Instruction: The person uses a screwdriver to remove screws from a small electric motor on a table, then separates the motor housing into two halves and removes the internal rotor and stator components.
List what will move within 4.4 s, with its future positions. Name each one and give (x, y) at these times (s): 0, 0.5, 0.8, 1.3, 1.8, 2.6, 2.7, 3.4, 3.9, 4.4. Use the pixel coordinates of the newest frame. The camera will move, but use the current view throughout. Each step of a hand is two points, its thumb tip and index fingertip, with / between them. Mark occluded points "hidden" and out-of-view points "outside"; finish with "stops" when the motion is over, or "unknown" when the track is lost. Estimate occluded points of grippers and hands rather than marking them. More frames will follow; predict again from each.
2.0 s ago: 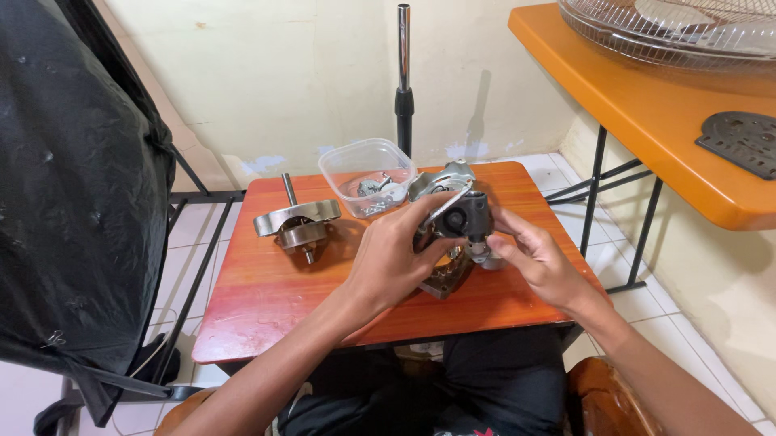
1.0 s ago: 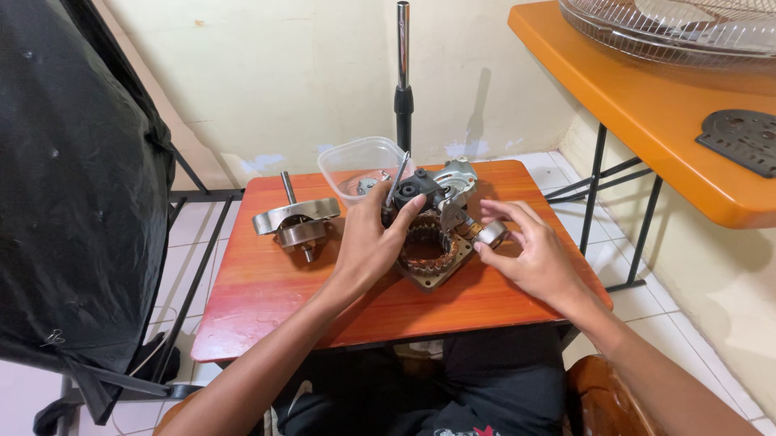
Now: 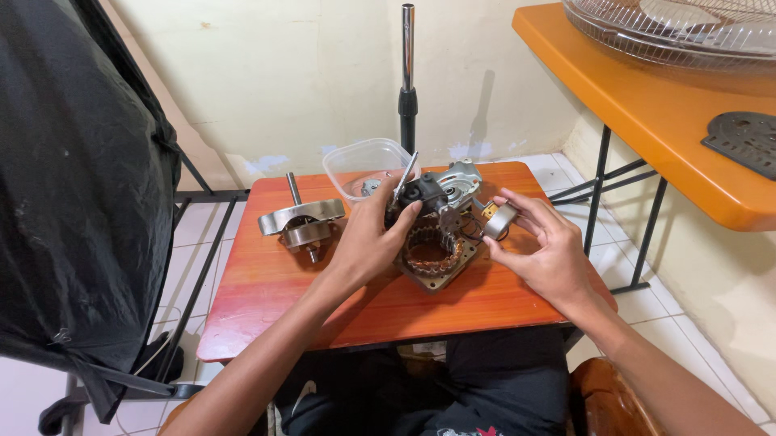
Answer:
screwdriver with red and black handle: (393, 203) (405, 209) (399, 211) (395, 211) (394, 213) (390, 226) (390, 237) (405, 248) (396, 266) (413, 238)
small round silver motor: (500, 222) (505, 220) (496, 221) (487, 232) (474, 244) (484, 245) (483, 246) (485, 245) (485, 244) (491, 241)
left hand: (419, 204)/(409, 172) (447, 228)/(428, 185) (432, 216)/(429, 194) (432, 210)/(432, 206) (426, 210)/(428, 209) (390, 234)/(388, 219) (388, 245)/(384, 230) (419, 242)/(407, 237) (424, 237)/(420, 240) (430, 234)/(435, 226)
right hand: (488, 240)/(501, 189) (490, 238)/(504, 200) (485, 242)/(499, 194) (474, 253)/(490, 206) (464, 264)/(471, 225) (470, 261)/(462, 212) (469, 262)/(462, 217) (469, 259)/(461, 224) (468, 260)/(459, 222) (479, 251)/(468, 221)

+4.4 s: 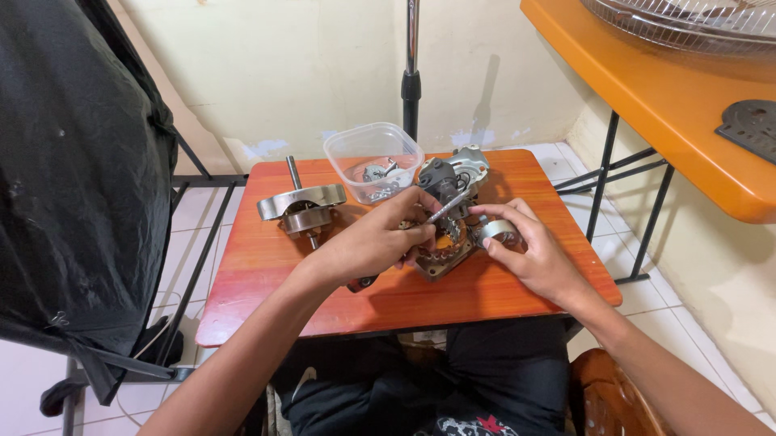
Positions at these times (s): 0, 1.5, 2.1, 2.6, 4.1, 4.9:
screwdriver with red and black handle: (418, 230) (419, 212) (420, 212) (413, 213) (425, 207) (430, 222)
small round silver motor: (498, 234) (501, 205) (491, 208) (492, 216) (521, 203) (514, 210)
left hand: (436, 227)/(441, 218) (437, 215)/(441, 196) (438, 216)/(438, 196) (439, 225)/(430, 185) (432, 221)/(414, 203) (429, 237)/(443, 218)
right hand: (486, 244)/(475, 213) (504, 212)/(497, 209) (498, 233)/(487, 188) (489, 238)/(488, 197) (509, 225)/(514, 181) (506, 230)/(502, 193)

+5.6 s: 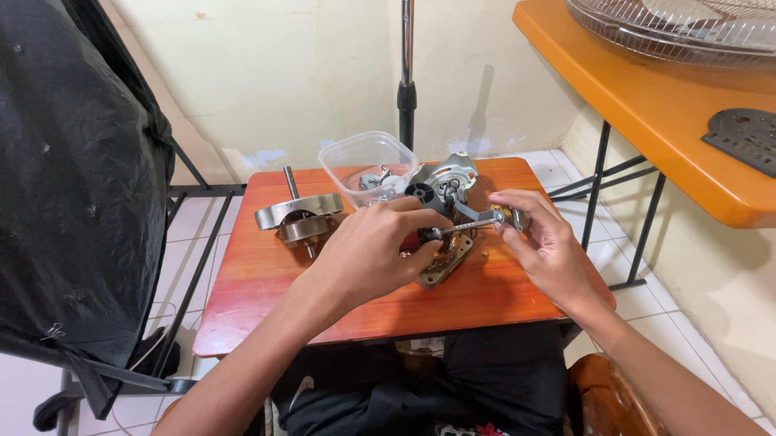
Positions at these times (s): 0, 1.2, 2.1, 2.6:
left hand: (432, 249)/(447, 228) (443, 255)/(455, 234) (450, 255)/(454, 241) (414, 237)/(418, 208)

